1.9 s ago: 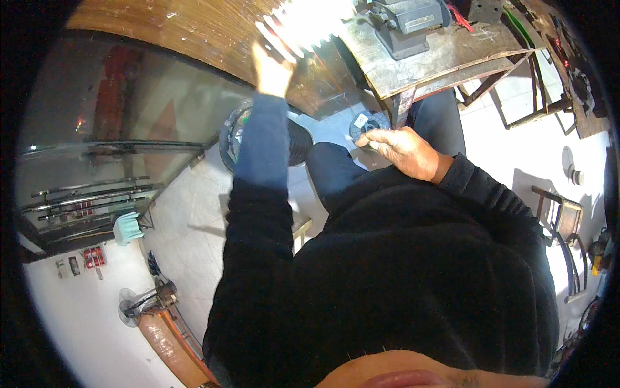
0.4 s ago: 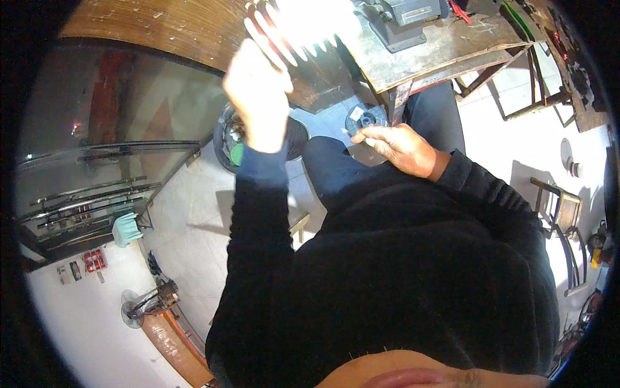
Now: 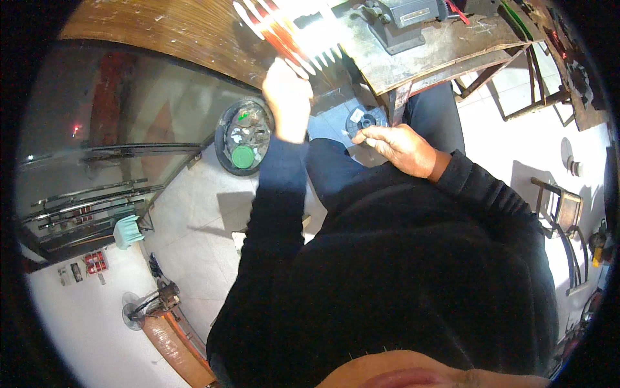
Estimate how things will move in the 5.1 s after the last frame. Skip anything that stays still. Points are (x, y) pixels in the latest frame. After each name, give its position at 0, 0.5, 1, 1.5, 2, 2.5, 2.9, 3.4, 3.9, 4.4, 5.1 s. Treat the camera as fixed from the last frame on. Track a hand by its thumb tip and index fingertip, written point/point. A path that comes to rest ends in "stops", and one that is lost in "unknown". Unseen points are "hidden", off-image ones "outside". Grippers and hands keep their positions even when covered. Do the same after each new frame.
white ribbed coil-winding form with copper wire: (293, 31) (290, 21) (291, 26) (282, 22) (278, 19) (294, 30) (292, 28) (291, 21) (289, 23) (281, 20) (293, 24)
left hand: (290, 60)/(295, 66) (268, 29)/(276, 29) (253, 12)/(257, 14) (240, 17)/(248, 17) (242, 34)/(256, 41) (269, 57)/(277, 66) (288, 55)/(292, 55) (268, 27)/(273, 27) (237, 6)/(245, 8) (236, 12)/(249, 15) (258, 18)/(266, 20)

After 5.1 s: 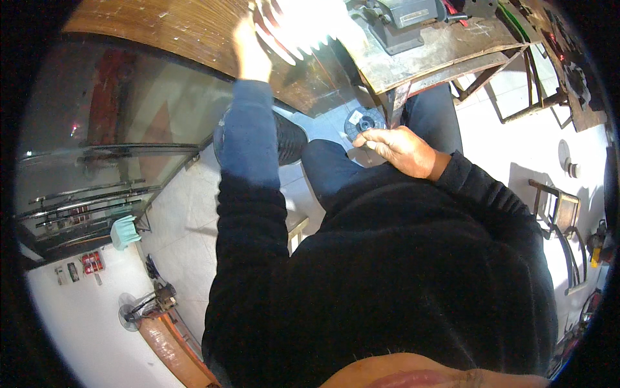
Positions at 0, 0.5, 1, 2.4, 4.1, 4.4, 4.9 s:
white ribbed coil-winding form with copper wire: (294, 24) (288, 27) (281, 18) (288, 22) (292, 24) (295, 28) (298, 34)
left hand: (260, 17)/(268, 20) (246, 10)/(250, 11) (244, 28)/(253, 31) (276, 33)/(282, 36) (256, 15)/(264, 17) (269, 60)/(274, 67) (287, 72)/(291, 83)

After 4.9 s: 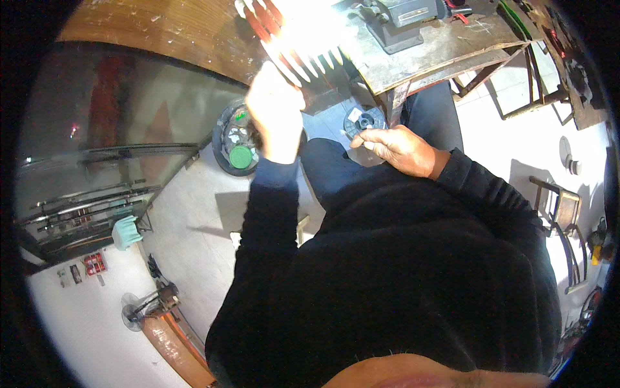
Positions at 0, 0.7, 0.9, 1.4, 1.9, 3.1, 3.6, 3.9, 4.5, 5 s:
white ribbed coil-winding form with copper wire: (294, 35) (275, 24) (289, 25) (281, 25) (275, 22) (276, 21) (281, 26) (283, 23) (285, 24) (290, 26)
left hand: (283, 74)/(288, 85) (252, 46)/(256, 49) (241, 4)/(246, 4) (231, 1)/(239, 6) (228, 23)/(241, 29) (225, 22)/(242, 26) (256, 51)/(261, 56) (263, 34)/(273, 32) (280, 39)/(284, 42) (247, 12)/(254, 15)

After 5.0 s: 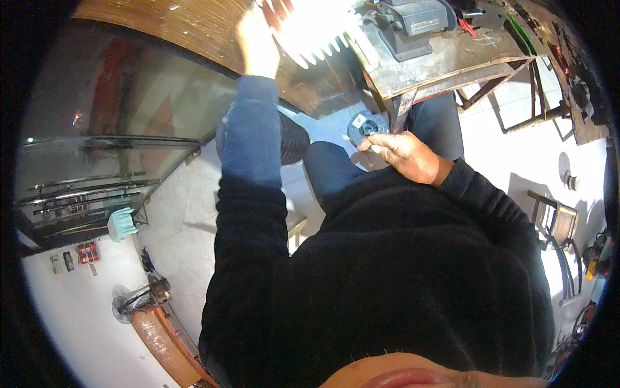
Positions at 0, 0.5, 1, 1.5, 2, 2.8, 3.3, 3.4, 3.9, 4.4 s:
white ribbed coil-winding form with copper wire: (305, 27) (300, 26) (294, 17) (307, 31) (312, 40) (294, 23) (301, 23) (295, 23) (294, 21) (309, 34)
left hand: (264, 10)/(271, 13) (256, 8)/(264, 5) (260, 30)/(265, 37) (284, 62)/(287, 68) (297, 77)/(300, 79) (250, 18)/(260, 27) (269, 45)/(277, 50) (249, 13)/(258, 14) (269, 39)/(271, 40) (292, 67)/(295, 78)

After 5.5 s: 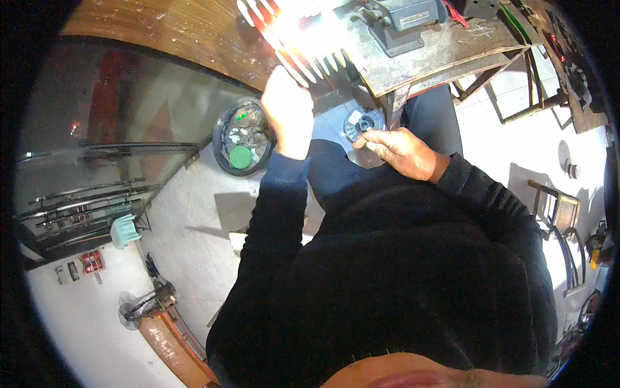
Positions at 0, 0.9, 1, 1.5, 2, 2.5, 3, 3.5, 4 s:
white ribbed coil-winding form with copper wire: (295, 34) (285, 25) (293, 27) (288, 28) (278, 18) (297, 37) (296, 34) (290, 24) (294, 28)
left hand: (297, 75)/(299, 78) (232, 13)/(236, 10) (253, 19)/(252, 18) (241, 1)/(245, 6) (240, 29)/(249, 33) (276, 63)/(284, 72) (293, 72)/(297, 77) (283, 49)/(284, 52) (259, 21)/(260, 17)

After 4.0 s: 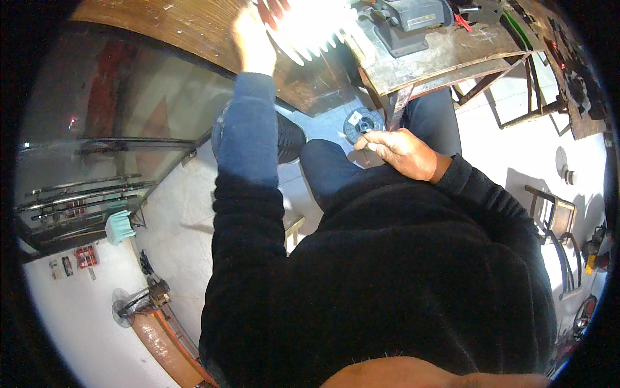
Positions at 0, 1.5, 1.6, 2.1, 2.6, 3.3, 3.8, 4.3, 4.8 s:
white ribbed coil-winding form with copper wire: (301, 25) (302, 31) (286, 16) (303, 31) (301, 33) (302, 31) (302, 31) (297, 25) (301, 23)
left hand: (266, 17)/(267, 13) (283, 59)/(284, 63) (248, 20)/(260, 25) (282, 62)/(283, 66) (300, 73)/(298, 77) (284, 64)/(285, 67) (296, 67)/(303, 70) (293, 49)/(298, 50) (266, 13)/(272, 18)

